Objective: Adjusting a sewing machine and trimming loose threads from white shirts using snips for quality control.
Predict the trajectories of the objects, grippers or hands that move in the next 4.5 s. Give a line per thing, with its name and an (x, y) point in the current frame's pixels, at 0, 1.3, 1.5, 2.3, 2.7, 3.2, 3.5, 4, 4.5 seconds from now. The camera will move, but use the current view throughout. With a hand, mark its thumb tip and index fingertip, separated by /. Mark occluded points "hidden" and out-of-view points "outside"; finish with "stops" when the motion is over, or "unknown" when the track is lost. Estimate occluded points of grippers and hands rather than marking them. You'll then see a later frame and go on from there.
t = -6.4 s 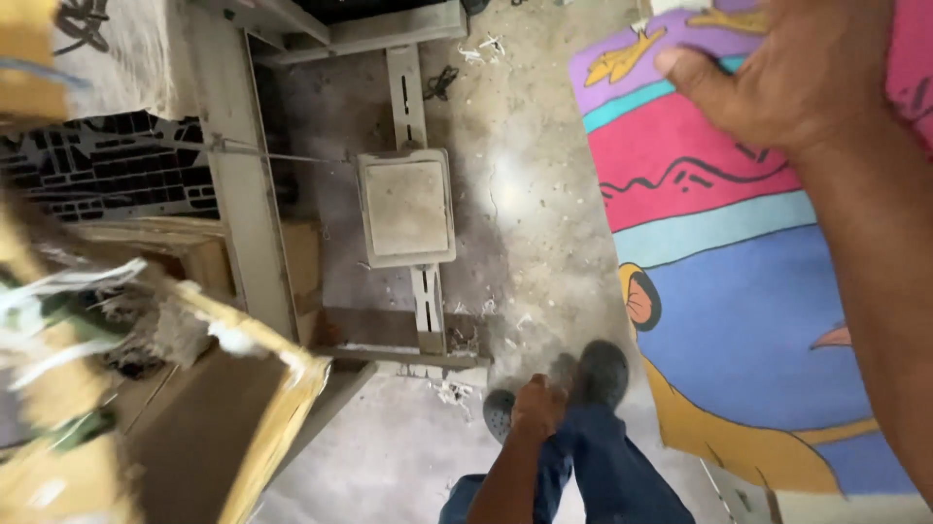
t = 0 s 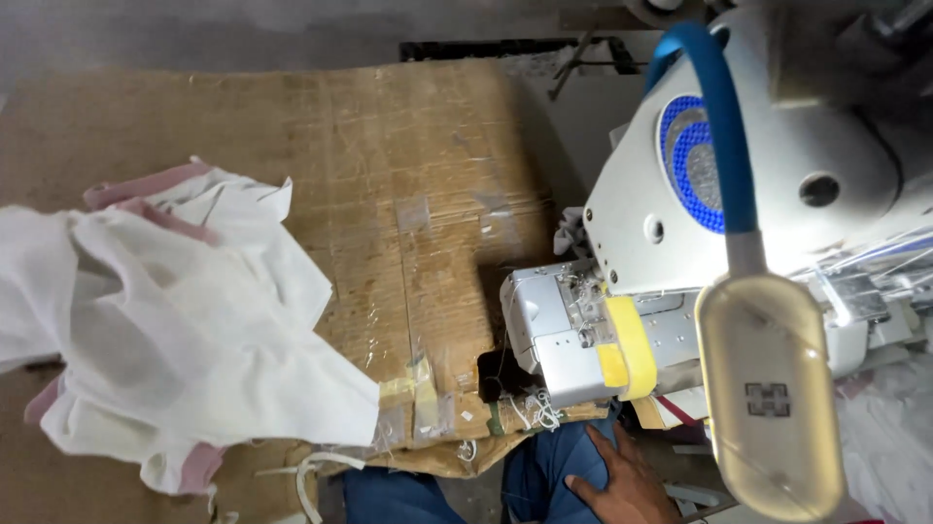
white shirt with pink collar and cuffs: (168, 327) (168, 327) (168, 327) (170, 505) (280, 469) (318, 450) (244, 505) (337, 432) (340, 444)
right hand: (568, 473)/(590, 423) (614, 328)/(634, 317) (621, 320)/(647, 315) (684, 456)/(671, 394) (533, 507)/(520, 468) (590, 498)/(554, 463) outside outside outside

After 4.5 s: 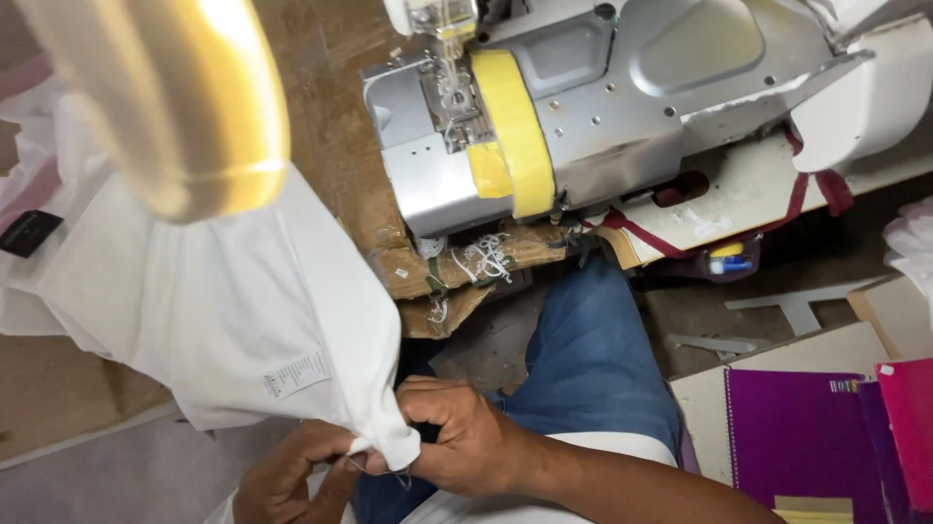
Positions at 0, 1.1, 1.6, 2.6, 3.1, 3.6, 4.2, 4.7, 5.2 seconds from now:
white shirt with pink collar and cuffs: (219, 298) (177, 302) (116, 326) (163, 316) (181, 300) (175, 301) (178, 302) (164, 313) (156, 307)
left hand: (354, 459)/(356, 442) (249, 434)/(239, 437) (320, 385)/(324, 416) (395, 370)/(432, 349) (433, 324)/(457, 348) (422, 336)/(437, 377) (428, 356)/(454, 379) (435, 376)/(415, 412) (359, 389)/(391, 407)
right hand: (370, 463)/(370, 443) (502, 282)/(510, 315) (413, 352)/(400, 345) (508, 285)/(520, 312) (483, 326)/(479, 302) (474, 343)/(472, 343) (463, 380)/(469, 386) (483, 396)/(490, 409) (441, 402)/(438, 375)

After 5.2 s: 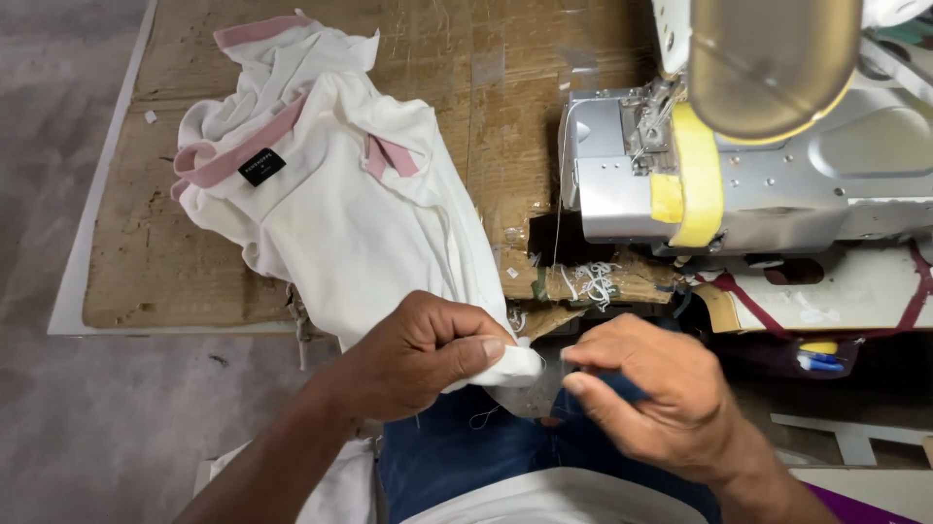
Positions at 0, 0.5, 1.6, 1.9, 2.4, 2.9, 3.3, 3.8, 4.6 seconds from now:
left hand: (502, 346)/(513, 375) (519, 344)/(538, 367) (537, 359)/(530, 390) (548, 375)/(541, 408) (530, 361)/(497, 392) (507, 345)/(507, 373) (511, 364)/(520, 383) (530, 362)/(533, 386) (535, 356)/(540, 381)
right hand: (568, 381)/(569, 357) (558, 370)/(545, 352) (569, 381)/(566, 375) (588, 404)/(586, 416) (571, 408)/(574, 420) (544, 369)/(520, 318) (554, 377)/(552, 367) (548, 389)/(558, 376) (567, 373)/(571, 367)

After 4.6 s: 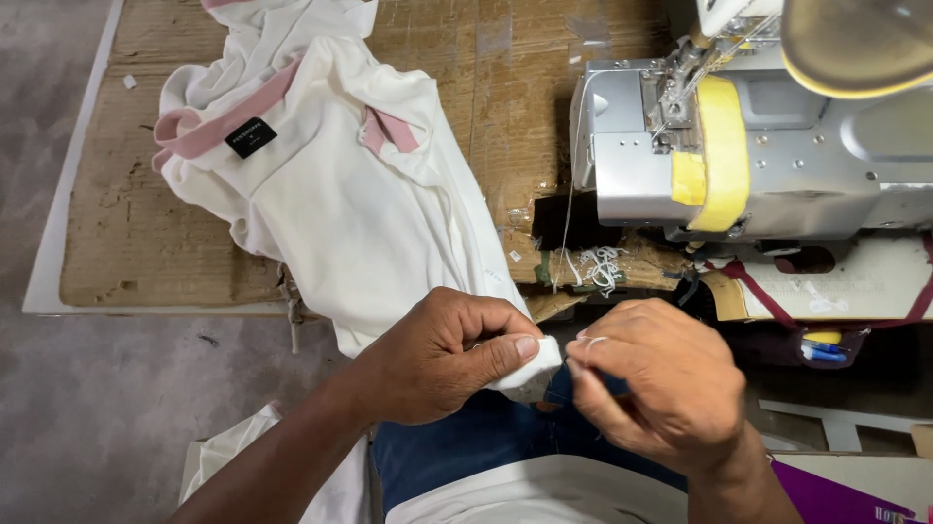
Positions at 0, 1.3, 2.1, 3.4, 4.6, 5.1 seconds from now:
left hand: (538, 347)/(542, 373) (443, 332)/(451, 318) (520, 365)/(473, 288) (546, 373)/(489, 271) (469, 416)/(535, 375) (419, 448)/(484, 378)
right hand: (572, 364)/(576, 358) (579, 398)/(588, 377) (561, 395)/(580, 393) (610, 362)/(604, 365) (569, 408)/(583, 412) (697, 363)/(685, 341)

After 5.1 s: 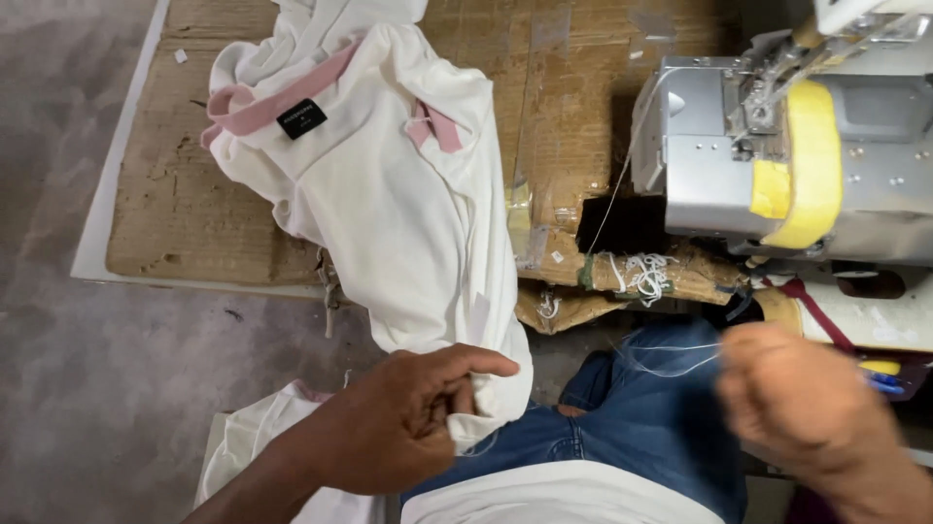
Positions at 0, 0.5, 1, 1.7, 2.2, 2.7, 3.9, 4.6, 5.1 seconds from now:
left hand: (447, 443)/(517, 377) (535, 380)/(546, 320) (539, 363)/(534, 365) (520, 322)/(523, 313) (574, 366)/(544, 289) (576, 378)/(557, 301) (592, 369)/(571, 302) (577, 373)/(572, 325) (553, 348)/(552, 303)
right hand: (736, 379)/(725, 355) (587, 391)/(586, 357) (648, 318)/(647, 349) (619, 354)/(622, 340) (572, 410)/(591, 386) (637, 367)/(636, 371) (613, 356)/(612, 356) (625, 346)/(626, 351) (604, 367)/(586, 341)

